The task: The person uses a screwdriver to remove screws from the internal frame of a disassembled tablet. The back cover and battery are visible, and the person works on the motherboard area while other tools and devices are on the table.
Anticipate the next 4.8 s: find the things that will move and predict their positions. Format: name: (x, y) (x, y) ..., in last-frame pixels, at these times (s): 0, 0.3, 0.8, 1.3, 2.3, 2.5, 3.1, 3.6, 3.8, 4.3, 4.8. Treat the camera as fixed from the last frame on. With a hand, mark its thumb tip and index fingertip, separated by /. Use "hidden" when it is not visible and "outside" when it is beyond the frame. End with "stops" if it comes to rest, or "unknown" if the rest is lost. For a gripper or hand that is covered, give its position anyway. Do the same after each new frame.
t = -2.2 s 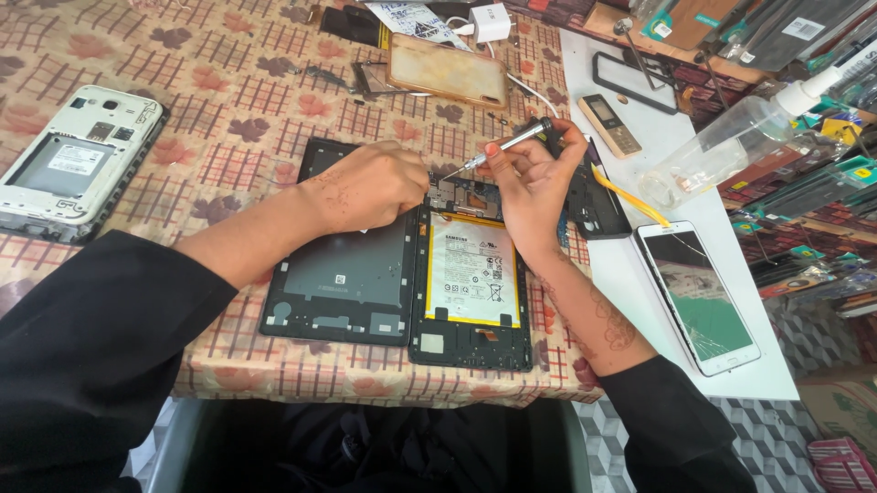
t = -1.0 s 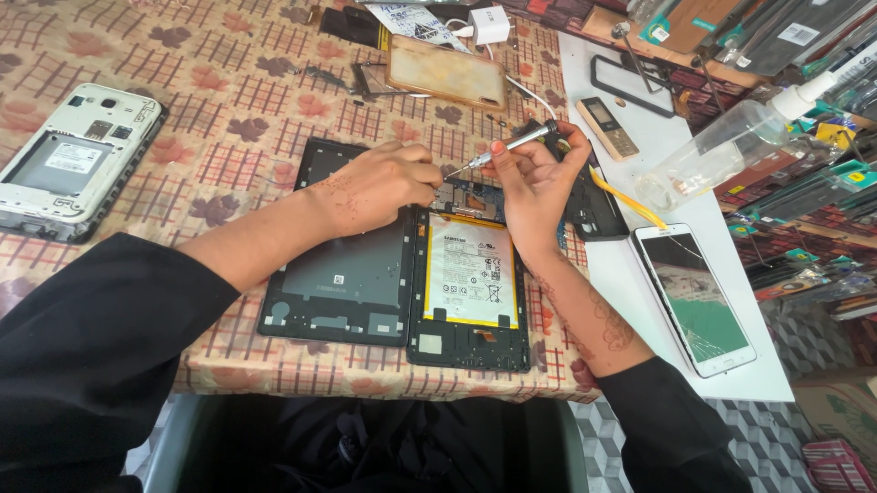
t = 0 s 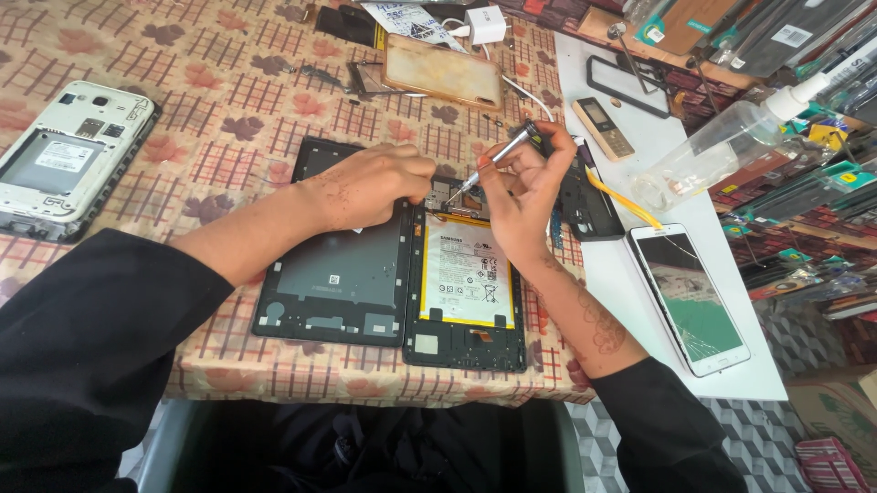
silver precision screwdriver: (489, 164) (483, 165) (483, 164) (475, 162) (471, 163) (471, 163) (472, 162) (474, 162) (475, 161) (476, 163) (466, 170)
right hand: (484, 162)/(534, 125) (476, 164)/(522, 128) (478, 161)/(525, 125) (467, 166)/(515, 127) (461, 167)/(508, 127) (461, 167)/(508, 126) (461, 167)/(508, 126) (466, 165)/(515, 127) (467, 164)/(516, 127) (466, 168)/(517, 131) (458, 176)/(505, 140)

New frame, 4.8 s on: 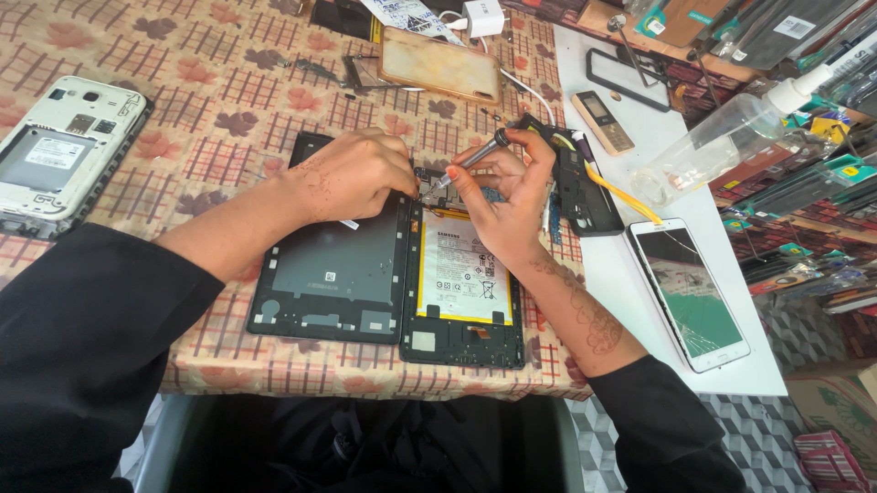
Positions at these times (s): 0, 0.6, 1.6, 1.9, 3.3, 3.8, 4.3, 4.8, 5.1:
right hand: (456, 171)/(504, 134) (453, 182)/(487, 148) (442, 175)/(493, 123) (444, 177)/(486, 130) (447, 176)/(490, 125) (441, 175)/(482, 120) stops

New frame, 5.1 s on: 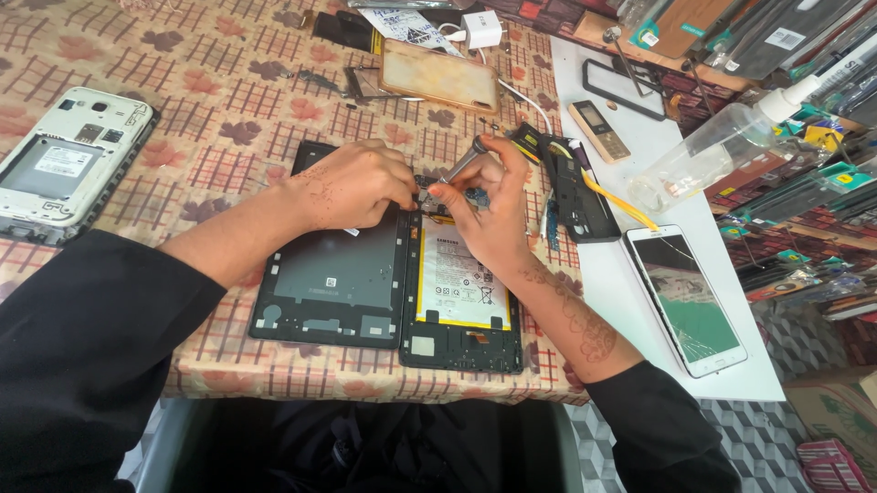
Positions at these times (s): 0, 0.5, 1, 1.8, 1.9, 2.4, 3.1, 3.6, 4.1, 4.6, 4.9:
silver precision screwdriver: (454, 171) (454, 167) (453, 168) (445, 170) (450, 166) (471, 182) (464, 187) (463, 189) (467, 186) (487, 159) (483, 163)
right hand: (436, 186)/(486, 131) (440, 189)/(487, 135) (441, 186)/(483, 130) (427, 191)/(472, 139) (437, 184)/(475, 132) (463, 185)/(492, 127) (453, 189)/(479, 131) (453, 192)/(477, 132) (459, 187)/(481, 126) (480, 153)/(529, 134) (476, 157)/(526, 144)

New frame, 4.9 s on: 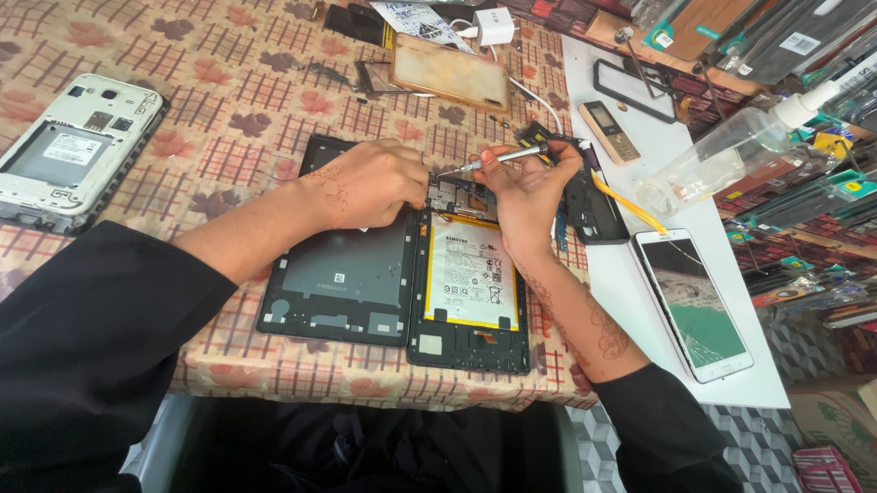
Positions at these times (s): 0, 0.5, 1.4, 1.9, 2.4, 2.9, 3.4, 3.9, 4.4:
silver precision screwdriver: (493, 162) (484, 163) (461, 179) (482, 163) (487, 161) (500, 159) (499, 159) (486, 162) (479, 164)
left hand: (400, 198)/(411, 207) (399, 199)/(411, 207) (396, 178)/(422, 185) (391, 172)/(416, 175) (393, 177)/(423, 180) stops
right hand: (487, 156)/(537, 144) (480, 162)/(528, 139) (451, 184)/(500, 146) (474, 165)/(528, 139) (480, 161)/(533, 137) (494, 156)/(545, 135) (489, 156)/(542, 136) (479, 159)/(534, 136) (472, 162)/(526, 137)

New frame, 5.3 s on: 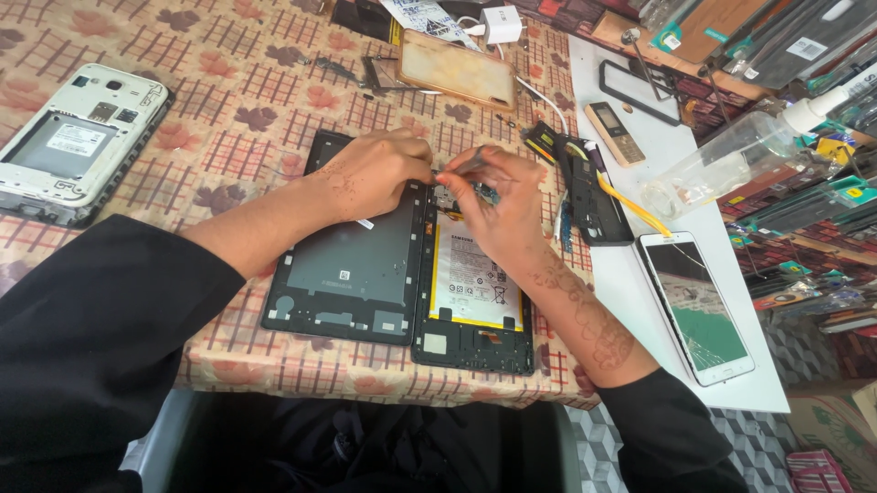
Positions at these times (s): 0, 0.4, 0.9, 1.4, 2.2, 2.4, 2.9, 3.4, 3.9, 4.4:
silver precision screwdriver: (459, 170) (450, 147) (458, 138) stops
left hand: (401, 179)/(426, 180) (383, 158)/(417, 157) (386, 164)/(407, 170) (378, 148)/(400, 152) (387, 171)/(423, 176) (389, 173)/(425, 181) (395, 176)/(424, 185) stops
right hand: (449, 177)/(486, 146) (447, 149)/(473, 118) (450, 147)/(484, 95) (453, 151)/(493, 97) (453, 154)/(487, 103) (435, 158)/(482, 101) (441, 157)/(496, 99) (453, 159)/(493, 101) (456, 154)/(491, 102) (446, 154)/(490, 98)

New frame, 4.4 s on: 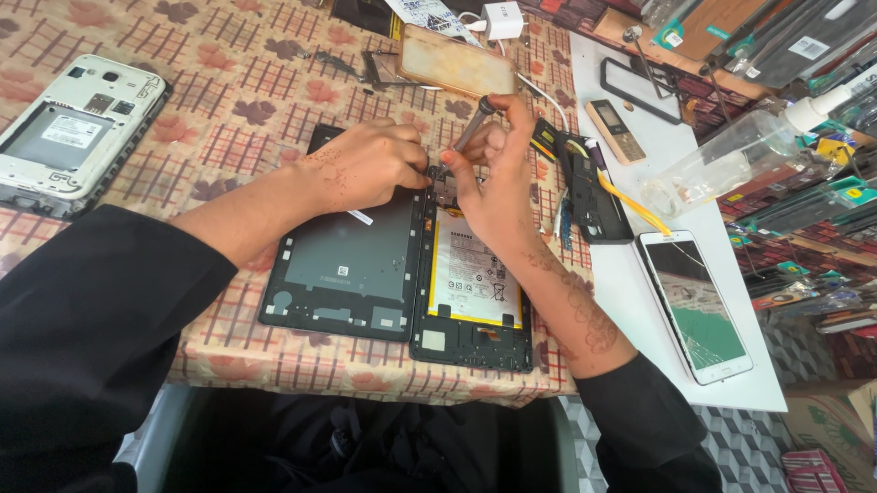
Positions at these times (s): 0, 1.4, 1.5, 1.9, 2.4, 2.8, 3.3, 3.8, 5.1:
left hand: (400, 178)/(423, 187) (400, 178)/(423, 187) (400, 180)/(422, 188) (400, 180)/(422, 188) (402, 181)/(422, 188) (401, 180)/(423, 188) (403, 179)/(424, 188) (395, 173)/(424, 176) (404, 169)/(423, 164)

